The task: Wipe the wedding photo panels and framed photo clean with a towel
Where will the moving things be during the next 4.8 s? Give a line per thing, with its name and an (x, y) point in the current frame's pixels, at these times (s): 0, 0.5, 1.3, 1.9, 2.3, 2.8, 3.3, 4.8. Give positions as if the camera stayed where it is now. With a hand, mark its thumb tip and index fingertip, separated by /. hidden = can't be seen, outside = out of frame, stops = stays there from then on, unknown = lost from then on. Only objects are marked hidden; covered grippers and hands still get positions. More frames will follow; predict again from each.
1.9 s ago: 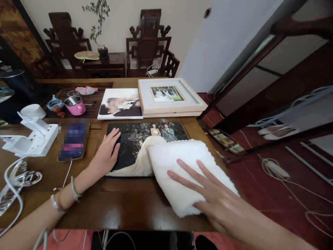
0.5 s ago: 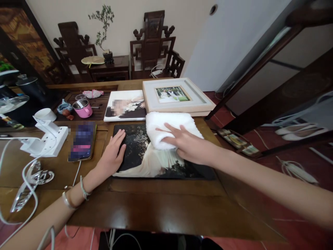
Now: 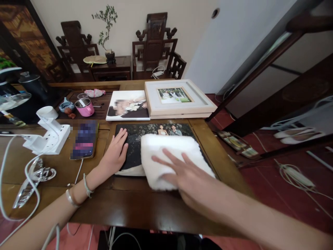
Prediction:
white fluffy towel: (174, 160) (167, 160) (160, 161) (146, 149) (170, 152) (134, 125) (195, 134) (164, 125)
left hand: (128, 143)/(130, 132) (127, 144)/(130, 133) (127, 143)/(130, 132) (120, 135)/(125, 126) (128, 142)/(130, 133) (128, 142)/(133, 135) (129, 143)/(131, 132) (128, 143)/(130, 131)
right hand: (186, 185)/(158, 182) (171, 185)/(150, 182) (153, 185)/(139, 181) (146, 171)/(132, 168) (180, 174)/(153, 171) (131, 130)/(115, 129) (207, 150)/(185, 145) (178, 140)/(155, 138)

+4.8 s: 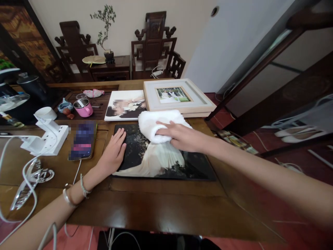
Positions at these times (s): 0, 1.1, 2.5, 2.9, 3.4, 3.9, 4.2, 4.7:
white fluffy towel: (162, 126) (185, 169) (208, 175) (187, 137) (197, 186) (165, 135) (164, 171) (157, 148)
right hand: (176, 140)/(153, 139) (200, 197)/(178, 199) (225, 198)/(198, 197) (210, 156)/(186, 155) (210, 208)/(184, 210) (171, 158)/(148, 152) (174, 199)/(147, 193) (160, 172)/(138, 166)

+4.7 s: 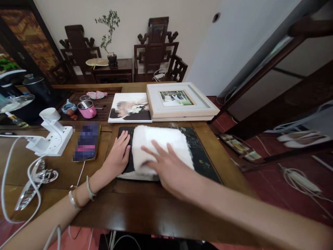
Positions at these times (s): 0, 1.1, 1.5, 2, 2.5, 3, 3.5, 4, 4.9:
white fluffy towel: (161, 151) (162, 156) (155, 135) (164, 151) (166, 167) (137, 129) (185, 132) (200, 146) (209, 173)
right hand: (164, 175)/(143, 168) (169, 178)/(146, 175) (159, 154)/(138, 147) (171, 176)/(146, 169) (188, 193)/(157, 194) (135, 132)/(121, 132) (188, 138)/(170, 132) (219, 171)/(193, 164) (226, 199)/(212, 206)

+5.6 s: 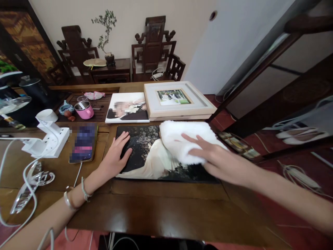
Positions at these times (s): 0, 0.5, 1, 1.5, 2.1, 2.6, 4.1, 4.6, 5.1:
white fluffy towel: (189, 142) (183, 144) (182, 177) (163, 130) (160, 144) (168, 174) (152, 131) (164, 174) (147, 172)
left hand: (130, 148)/(132, 137) (131, 148)/(133, 137) (130, 148)/(132, 136) (128, 147)/(132, 135) (128, 147)/(132, 135) (127, 147)/(132, 136) (128, 147)/(132, 135) (127, 147)/(132, 136) (115, 138)/(124, 127)
right hand: (207, 161)/(184, 157) (206, 163)/(181, 159) (203, 204)/(172, 205) (173, 145)/(151, 142) (171, 161)/(146, 159) (175, 207)/(150, 202) (159, 145)/(137, 141) (172, 204)/(147, 199) (156, 198)/(136, 200)

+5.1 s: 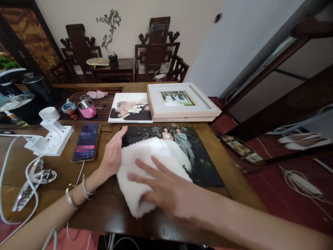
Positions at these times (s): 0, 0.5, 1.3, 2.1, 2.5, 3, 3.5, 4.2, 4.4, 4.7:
white fluffy towel: (151, 174) (157, 135) (199, 134) (187, 131) (210, 189) (187, 131) (212, 190) (204, 175) (198, 179) (179, 132)
left hand: (120, 138)/(128, 127) (133, 148)/(140, 140) (132, 148)/(137, 137) stops
right hand: (160, 201)/(139, 202) (160, 140)/(139, 138) (212, 147)/(191, 144) (206, 147)/(183, 141) (254, 221)/(214, 208) (208, 146)/(189, 144) (252, 214)/(219, 203) (229, 207)/(198, 204) (226, 207)/(190, 202) (192, 150)/(166, 145)

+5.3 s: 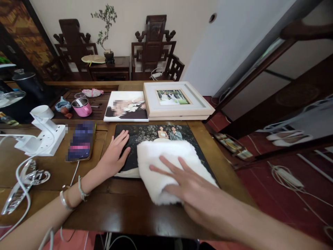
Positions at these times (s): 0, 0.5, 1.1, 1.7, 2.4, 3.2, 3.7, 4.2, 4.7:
white fluffy towel: (173, 169) (166, 138) (158, 140) (165, 183) (162, 162) (145, 175) (157, 138) (156, 130) (189, 166)
left hand: (129, 147)/(133, 135) (129, 147)/(131, 135) (127, 146)/(132, 135) (127, 146)/(131, 136) (126, 146)/(132, 135) (118, 137)/(125, 128) (129, 147)/(135, 137) (128, 148)/(134, 136) (128, 147)/(134, 133)
right hand: (192, 199)/(163, 199) (175, 158)/(151, 154) (164, 159)/(141, 152) (167, 218)/(144, 212) (167, 193)/(143, 186) (144, 203)/(133, 205) (161, 147)/(140, 141) (160, 135)/(141, 132) (212, 191)/(190, 195)

